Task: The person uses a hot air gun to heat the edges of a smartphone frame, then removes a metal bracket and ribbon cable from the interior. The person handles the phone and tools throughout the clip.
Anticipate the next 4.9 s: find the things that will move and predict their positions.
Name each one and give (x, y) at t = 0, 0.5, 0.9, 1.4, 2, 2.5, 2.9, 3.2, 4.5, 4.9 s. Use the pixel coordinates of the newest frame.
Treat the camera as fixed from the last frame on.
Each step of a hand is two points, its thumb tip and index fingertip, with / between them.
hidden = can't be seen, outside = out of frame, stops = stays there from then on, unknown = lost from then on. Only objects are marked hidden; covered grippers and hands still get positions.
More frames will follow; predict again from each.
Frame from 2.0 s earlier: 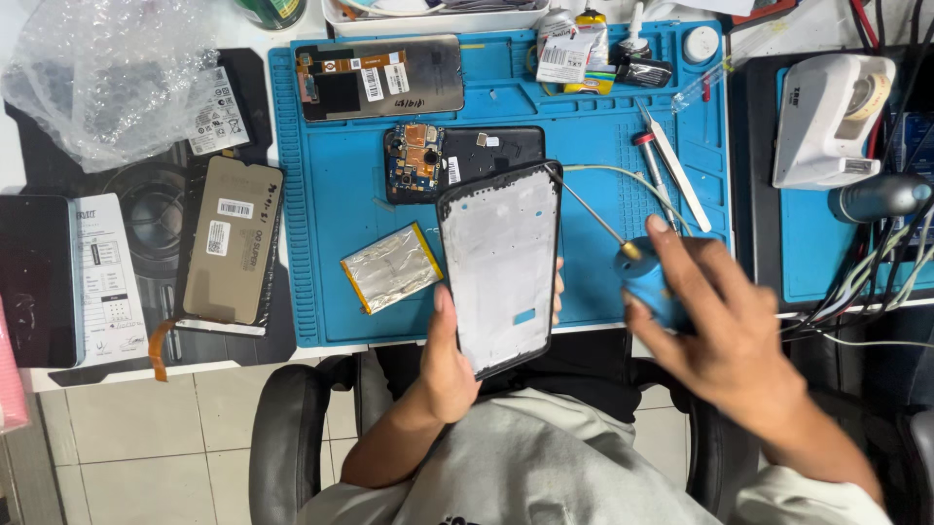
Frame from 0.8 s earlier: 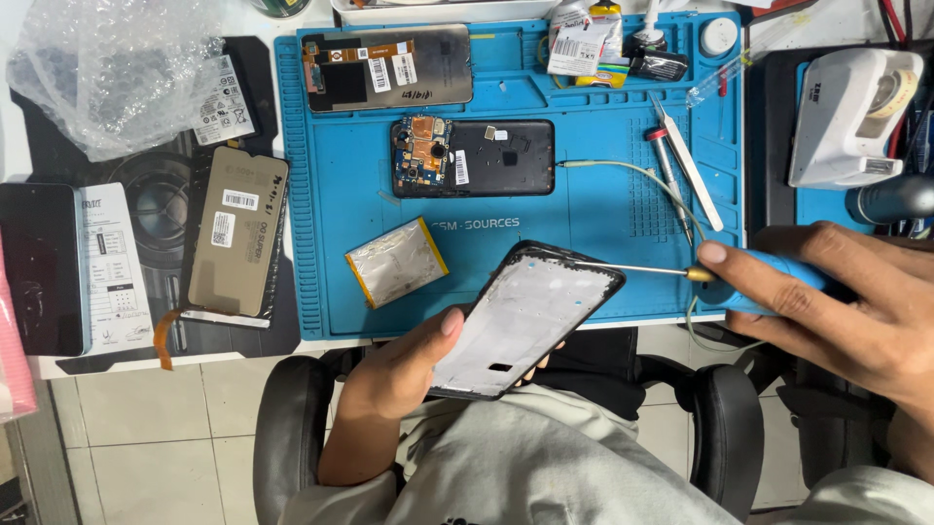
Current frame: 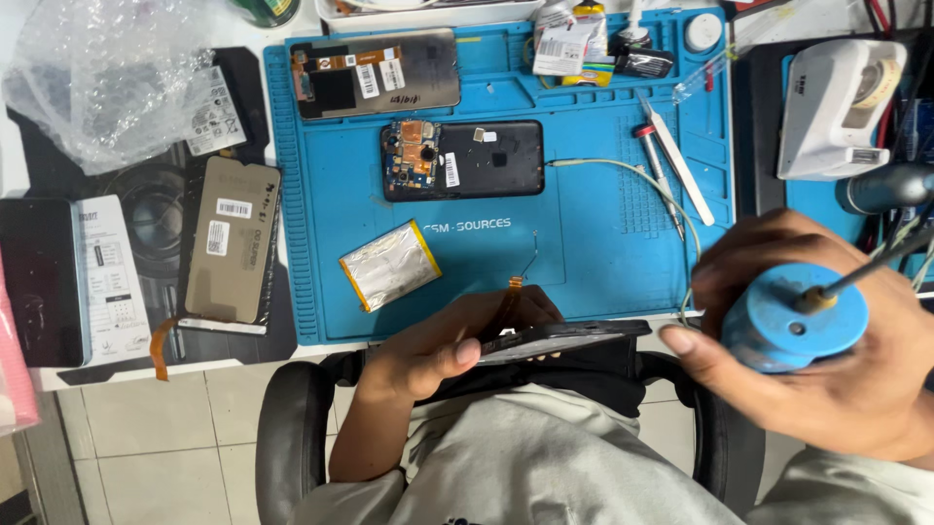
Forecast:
black phone frame with silver plate: (543, 347) (541, 338) (548, 320) (548, 320) (556, 316) (555, 321) (560, 333) (563, 337) (570, 351) (585, 368)
blue handheld tool with metal shaft: (791, 318) (738, 334) (681, 275) (648, 237) (637, 241) (654, 237) (694, 228) (702, 240) (650, 261) (733, 239)
left hand: (474, 349)/(549, 344) (491, 339)/(550, 303) (500, 318)/(549, 288) (499, 313)/(544, 321) (508, 313)/(540, 329) (516, 310)/(570, 338) (507, 314)/(583, 340) (509, 318)/(582, 342) (526, 325)/(593, 352) (514, 346)/(619, 362)
right hand: (673, 335)/(722, 267) (626, 321)/(675, 252) (626, 281)/(645, 215) (618, 272)/(602, 188) (604, 271)/(605, 212) (615, 258)/(618, 213) (641, 252)/(642, 220) (641, 261)/(654, 228) (626, 302)/(620, 233) (669, 287)/(654, 219)

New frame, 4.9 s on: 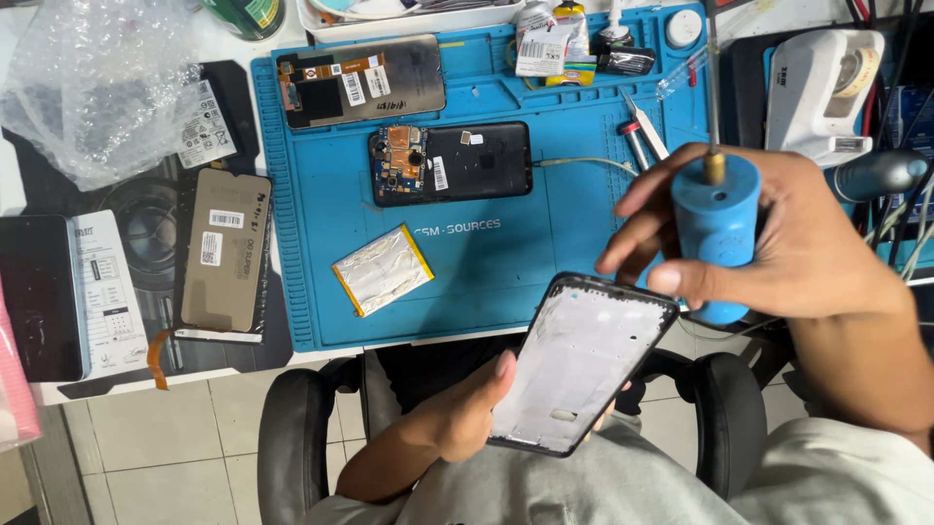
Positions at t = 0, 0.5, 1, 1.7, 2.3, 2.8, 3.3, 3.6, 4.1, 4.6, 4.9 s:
black phone frame with silver plate: (576, 365) (588, 357) (587, 343) (588, 337) (588, 397) (584, 393) (569, 396) (571, 393) (573, 396) stops
blue handheld tool with metal shaft: (717, 230) (737, 292) (724, 298) (719, 294) (749, 255) (722, 227) (659, 288) (635, 291) (655, 275) (672, 258) (705, 253)
left hand: (504, 345)/(612, 357) (522, 393)/(593, 334) (531, 381)/(598, 316) (532, 376)/(599, 318) (477, 373)/(591, 402) (478, 368)/(610, 402) (492, 376)/(609, 407) (508, 379)/(615, 389) (505, 373)/(618, 411) (503, 368)/(617, 415) (499, 372)/(622, 406)
right hand: (654, 281)/(637, 213) (628, 346)/(656, 264) (612, 348)/(650, 278) (600, 345)/(625, 301) (672, 311)/(674, 292) (655, 299)/(663, 271) (635, 321)/(609, 264) (625, 334)/(607, 255) (621, 323)/(611, 254) (635, 311)/(632, 256) (652, 305)/(657, 271)

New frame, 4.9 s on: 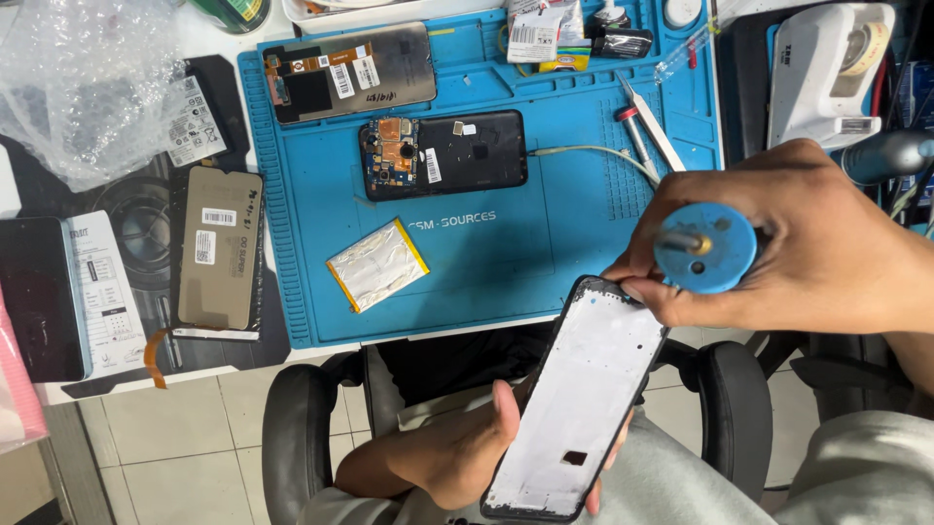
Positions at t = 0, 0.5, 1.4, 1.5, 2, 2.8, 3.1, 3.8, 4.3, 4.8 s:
black phone frame with silver plate: (575, 398) (577, 398) (583, 395) (590, 374) (610, 316) (611, 336) (606, 347) (604, 343) (597, 339) (639, 413)
blue handheld tool with metal shaft: (706, 248) (675, 284) (736, 247) (747, 247) (825, 289) (790, 291) (788, 282) (764, 261) (755, 253) (765, 240)
left hand: (492, 375)/(622, 405) (504, 374)/(621, 408) (496, 392)/(624, 408) (495, 387)/(622, 372) (553, 350)/(492, 235) (593, 333)/(574, 306) (595, 328)/(579, 303) (590, 304)/(574, 280) (578, 292)/(562, 268) (571, 321)/(563, 291)
right hand: (651, 303)/(657, 267) (645, 328)/(633, 259) (658, 325)/(673, 280) (651, 323)/(692, 278) (665, 326)/(723, 295) (641, 338)/(705, 301) (636, 324)/(701, 293) (625, 298)/(695, 269) (622, 287)/(686, 248) (629, 299)/(677, 277)

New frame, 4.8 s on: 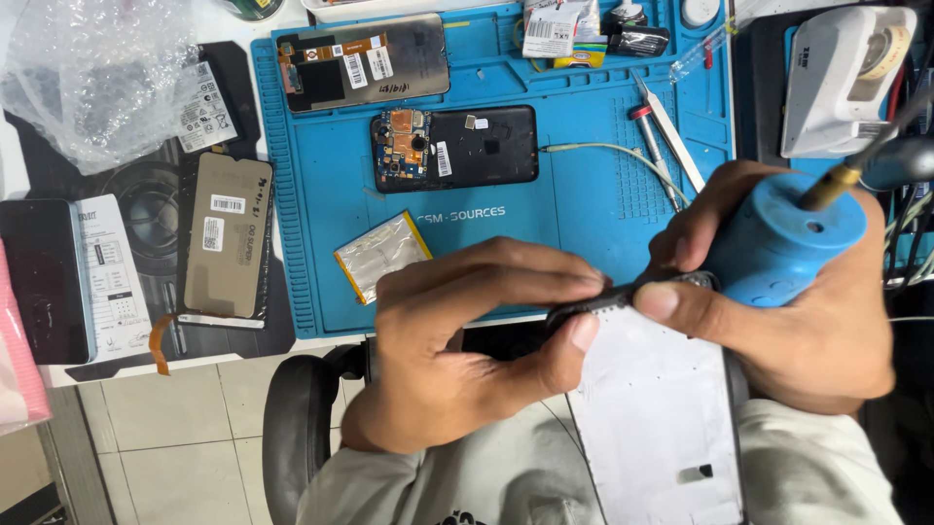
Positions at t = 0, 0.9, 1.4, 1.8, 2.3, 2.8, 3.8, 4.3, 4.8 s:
black phone frame with silver plate: (649, 408) (698, 430) (707, 403) (718, 412) (752, 420) (754, 422) (760, 427) stops
blue handheld tool with metal shaft: (781, 241) (736, 248) (687, 211) (661, 218) (662, 232) (662, 232) (673, 229) (668, 228) (662, 237)
left hand: (585, 315)/(578, 284) (583, 337)/(572, 321) (560, 323)/(539, 304) (560, 329)/(538, 318) (570, 342)/(560, 335) (571, 350)/(559, 338) (576, 351)/(572, 339) (573, 345)/(570, 332) (584, 363)/(561, 344)
right hand: (641, 296)/(690, 276) (641, 332)/(642, 266) (625, 289)/(603, 229) (608, 298)/(570, 228) (618, 319)/(565, 229) (618, 321)/(558, 229) (632, 324)/(563, 218) (621, 317)/(557, 201) (624, 329)/(552, 197)

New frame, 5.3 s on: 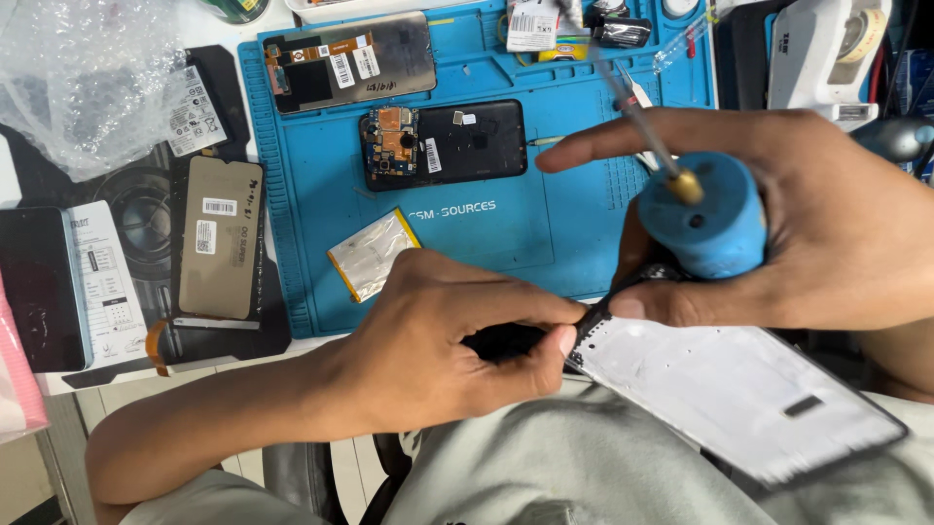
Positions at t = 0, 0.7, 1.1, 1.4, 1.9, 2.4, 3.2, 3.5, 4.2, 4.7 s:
black phone frame with silver plate: (725, 384) (625, 331) (628, 315) (629, 305) (619, 326) (611, 353) (502, 220) (429, 240) (358, 244) (364, 233)
blue handheld tool with metal shaft: (703, 214) (779, 272) (772, 253) (800, 277) (786, 233) (761, 213) (662, 212) (590, 248) (576, 304) (584, 284)
left hand: (566, 351)/(572, 324) (572, 364)/(565, 328) (588, 346)/(581, 321) (582, 349)/(587, 315) (575, 287)/(596, 270) (584, 268)/(590, 248) (572, 321)/(447, 157) (474, 335)/(423, 151) (329, 363)/(404, 127) (309, 346)/(418, 142)
right hand: (630, 316)/(553, 172) (647, 334)/(642, 148) (649, 313)/(693, 118) (647, 319)/(760, 105) (643, 287)/(716, 78) (649, 279)/(657, 110) (651, 151)/(684, 115) (565, 208)/(578, 165) (556, 312)/(575, 241) (566, 298)/(588, 218)

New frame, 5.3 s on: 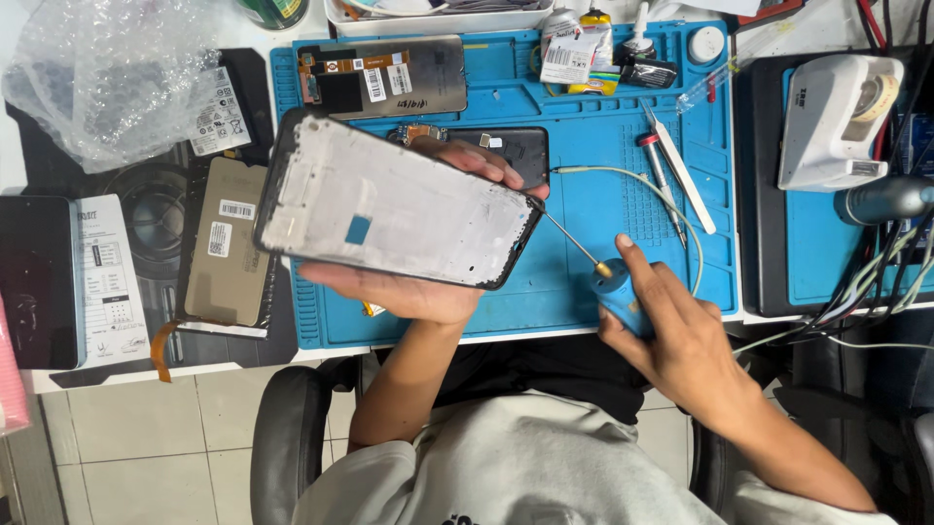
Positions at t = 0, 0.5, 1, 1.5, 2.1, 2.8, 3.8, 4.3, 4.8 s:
black phone frame with silver plate: (397, 204) (415, 173) (412, 179) (413, 180) (408, 198) (386, 345) (403, 328) (404, 319) (395, 287)
blue handheld tool with metal shaft: (623, 298) (672, 281) (666, 289) (656, 296) (625, 322) (557, 352) (590, 331) (616, 323) (650, 302)
left hand: (292, 275)/(422, 133) (307, 208)/(468, 141) (301, 222)/(448, 128) (310, 225)/(455, 138) (302, 261)/(436, 147) (349, 455)/(429, 270) (356, 432)/(456, 249) (354, 423)/(456, 231) (301, 382)/(416, 210)
right hand: (602, 317)/(625, 236) (649, 305)/(657, 234) (641, 315)/(653, 239) (636, 317)/(647, 241) (600, 337)/(618, 265) (535, 365)/(563, 296) (569, 340)/(591, 275) (596, 329)/(614, 267) (625, 326)/(641, 255)

